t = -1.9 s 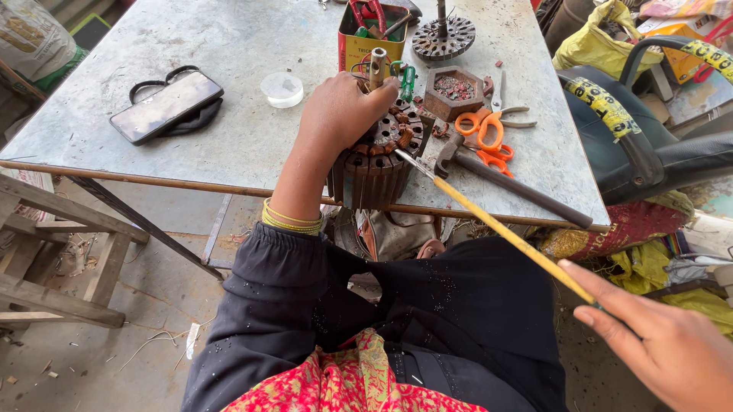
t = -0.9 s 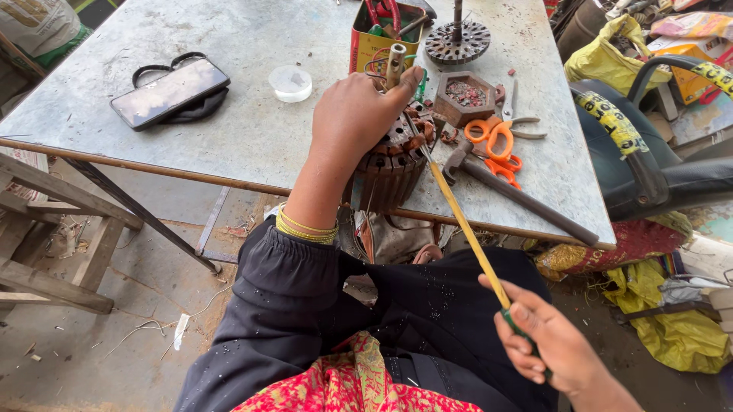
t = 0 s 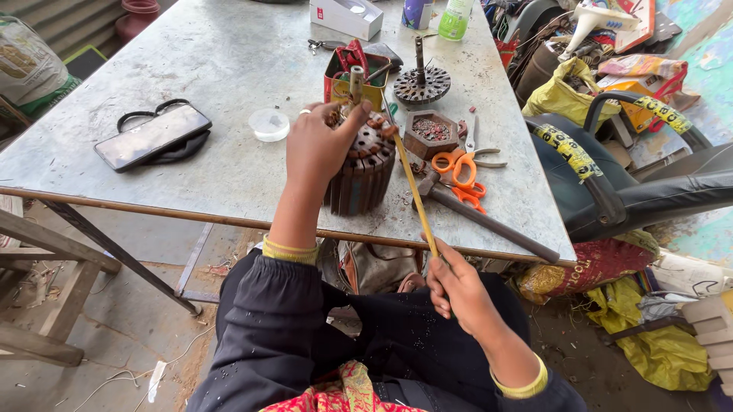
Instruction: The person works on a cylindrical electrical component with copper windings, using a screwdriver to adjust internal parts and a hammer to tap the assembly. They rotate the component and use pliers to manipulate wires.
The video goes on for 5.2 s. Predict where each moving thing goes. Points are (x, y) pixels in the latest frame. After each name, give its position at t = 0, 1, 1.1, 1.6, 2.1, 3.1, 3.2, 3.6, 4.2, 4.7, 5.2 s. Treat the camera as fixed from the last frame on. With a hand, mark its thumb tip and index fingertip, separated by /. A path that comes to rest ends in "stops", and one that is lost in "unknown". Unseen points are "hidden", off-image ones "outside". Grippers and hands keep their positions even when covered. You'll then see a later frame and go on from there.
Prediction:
long yellow screwdriver with green handle: (419, 206) (479, 217) (484, 216) (446, 202) (417, 219) (419, 195) (425, 191) (467, 207) (439, 205) (469, 180) (465, 201)
small copper wire coil: hidden hidden hidden (415, 172) (429, 252) (432, 224) (439, 218) (511, 240) (468, 237) (458, 98) (494, 232)
left hand: (369, 107)/(336, 107) (370, 98)/(352, 102) (370, 98)/(352, 101) (375, 94)/(349, 102) (377, 90)/(353, 102) (373, 84)/(343, 108) (374, 84)/(343, 106) (376, 87)/(342, 114) (372, 85)/(342, 111) stops
right hand: (435, 263)/(425, 239) (535, 282)/(529, 243) (537, 278)/(531, 240) (486, 262)/(478, 234) (448, 275)/(430, 251) (439, 252)/(439, 228) (448, 246)/(445, 225) (531, 271)/(522, 248) (472, 268)/(471, 240) (478, 242)/(464, 217) (505, 264)/(500, 236)

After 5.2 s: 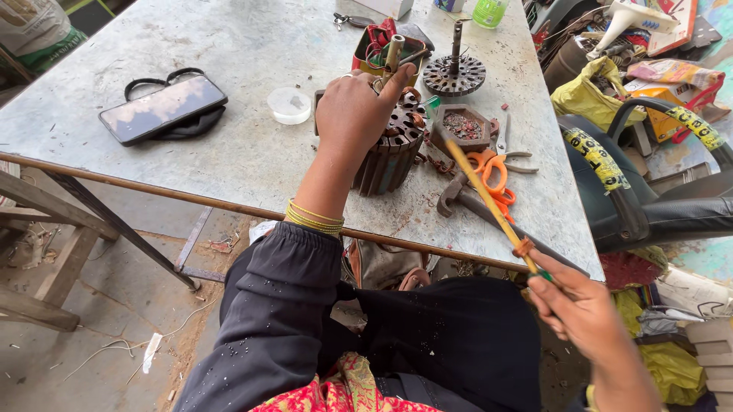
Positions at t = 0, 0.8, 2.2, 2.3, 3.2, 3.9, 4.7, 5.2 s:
long yellow screwdriver with green handle: (495, 211) (464, 219) (464, 224) (478, 225) (469, 200) (453, 189) (500, 214) (464, 213)
small copper wire coil: (523, 247) (492, 252) (496, 265) (514, 263) (492, 228) (461, 207) (542, 245) (483, 240)
right hand: (533, 283)/(528, 252) (501, 288)/(496, 257) (512, 299)/(503, 268) (534, 299)/(523, 268) (521, 275)/(516, 236) (488, 234)/(466, 217) (566, 286)/(554, 252) (502, 286)/(504, 249)

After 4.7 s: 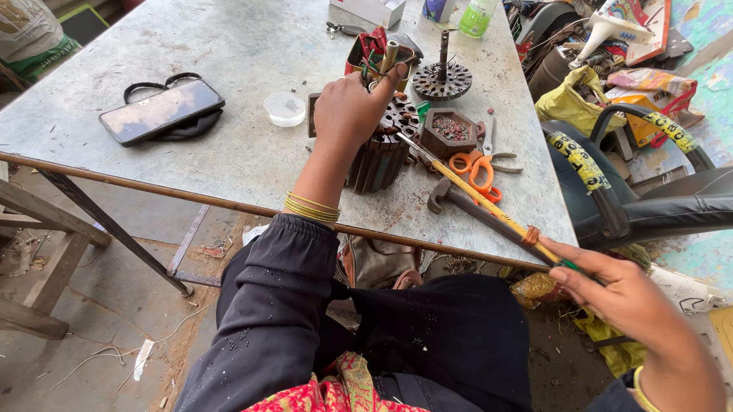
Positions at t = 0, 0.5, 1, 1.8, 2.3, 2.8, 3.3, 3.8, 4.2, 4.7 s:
long yellow screwdriver with green handle: (490, 207) (456, 207) (486, 193) (477, 205) (429, 208) (453, 195) (467, 204) (491, 227) (481, 214) (493, 242)
small copper wire coil: (530, 236) (474, 232) (489, 215) (503, 231) (446, 247) (464, 218) (477, 227) (486, 222) hidden hidden
left hand: (404, 71)/(361, 97) (402, 70)/(361, 100) (402, 68)/(360, 98) (398, 68)/(357, 90) (398, 67)/(359, 93) (399, 76)/(356, 73) (361, 185)/(339, 166) (387, 270)/(389, 264) (347, 368)/(346, 348) (351, 356)/(347, 346)
right hand: (554, 274)/(541, 242) (494, 275)/(495, 240) (502, 249)/(482, 218) (535, 271)/(525, 233) (455, 282)/(453, 247) (499, 242)/(477, 229) (500, 263)/(483, 230) (516, 254)/(486, 225) (505, 231)/(488, 218) (509, 255)/(481, 221)

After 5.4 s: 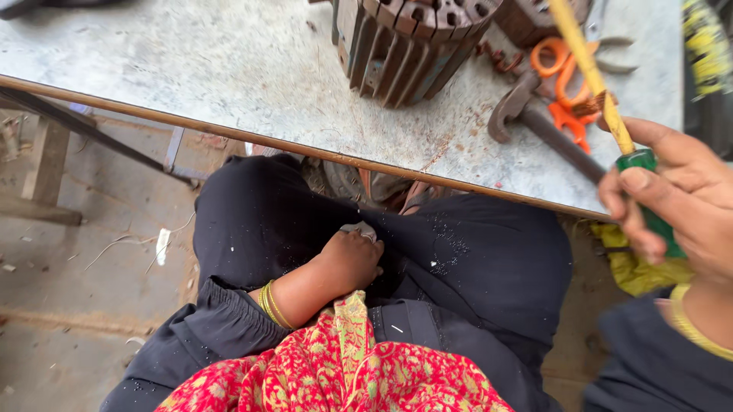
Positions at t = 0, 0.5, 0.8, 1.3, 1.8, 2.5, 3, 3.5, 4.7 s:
long yellow screwdriver with green handle: (596, 86) (694, 32) (676, 61) (629, 137) (589, 138) (510, 141) (455, 161) (449, 119) (567, 155)
ribbed cylindrical motor with copper windings: (407, 40) (407, 40) (407, 40) (407, 40) (389, 21) (383, 25) (387, 24) (391, 19) (394, 27)
small copper wire coil: (600, 103) (596, 47) hidden hidden hidden hidden hidden hidden hidden
left hand: (377, 275)/(373, 250) (380, 279)/(374, 254) (381, 281)/(376, 257) (373, 15)/outside outside outside outside outside outside
right hand: (641, 175)/(619, 125) outside unknown

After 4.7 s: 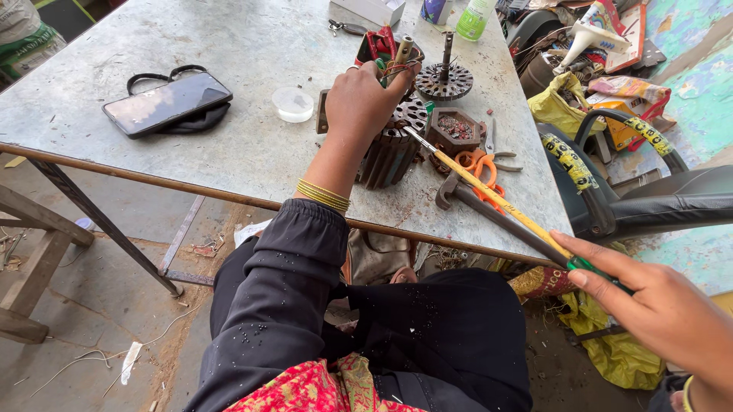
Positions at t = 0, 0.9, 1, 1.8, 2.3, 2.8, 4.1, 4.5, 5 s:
long yellow screwdriver with green handle: (504, 206) (432, 218) (431, 217) (452, 186) (483, 218) (497, 207) (501, 199) (480, 203) (431, 221)
left hand: (415, 71)/(375, 83) (418, 71)/(378, 87) (419, 70)/(378, 88) (413, 69)/(374, 86) (419, 79)/(372, 77) (418, 81)/(381, 87) (415, 81)/(384, 93) (415, 83)/(381, 98) (419, 81)/(387, 97)
right hand: (567, 273)/(558, 236) (460, 281)/(446, 253) (457, 283)/(443, 255) (480, 239)/(461, 218) (536, 289)/(527, 247) (567, 278)/(553, 237) (577, 263)/(563, 229) (532, 274)/(523, 232) (455, 290)/(444, 260)

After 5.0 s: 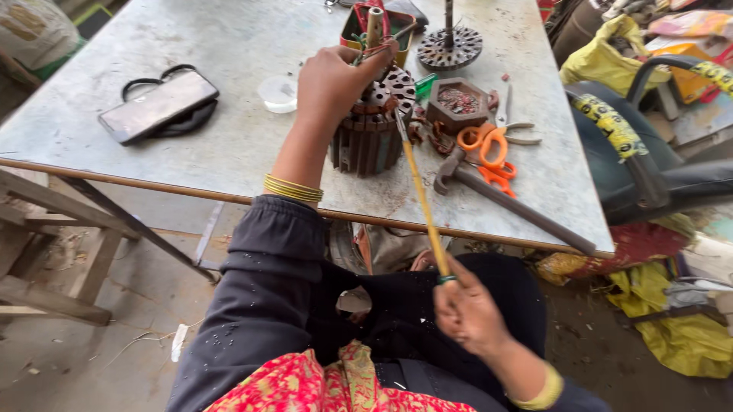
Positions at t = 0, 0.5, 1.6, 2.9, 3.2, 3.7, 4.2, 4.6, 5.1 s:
long yellow screwdriver with green handle: (426, 212) (468, 179) (492, 180) (464, 189) (433, 203) (402, 213) (388, 209) (391, 217) (433, 210)
left hand: (393, 56)/(367, 78) (388, 51)/(365, 72) (382, 47)/(354, 68) (392, 53)/(355, 75) (387, 50)/(357, 76) (383, 47)/(356, 77) (381, 44)/(355, 73) (385, 44)/(355, 72) (379, 60)/(351, 88)
right hand: (454, 287)/(443, 253) (485, 268)/(458, 239) (582, 257)/(565, 215) (522, 280)/(515, 231) (469, 284)/(462, 245) (421, 298)/(414, 261) (394, 286)/(378, 262) (407, 289)/(379, 272) (464, 303)/(458, 258)

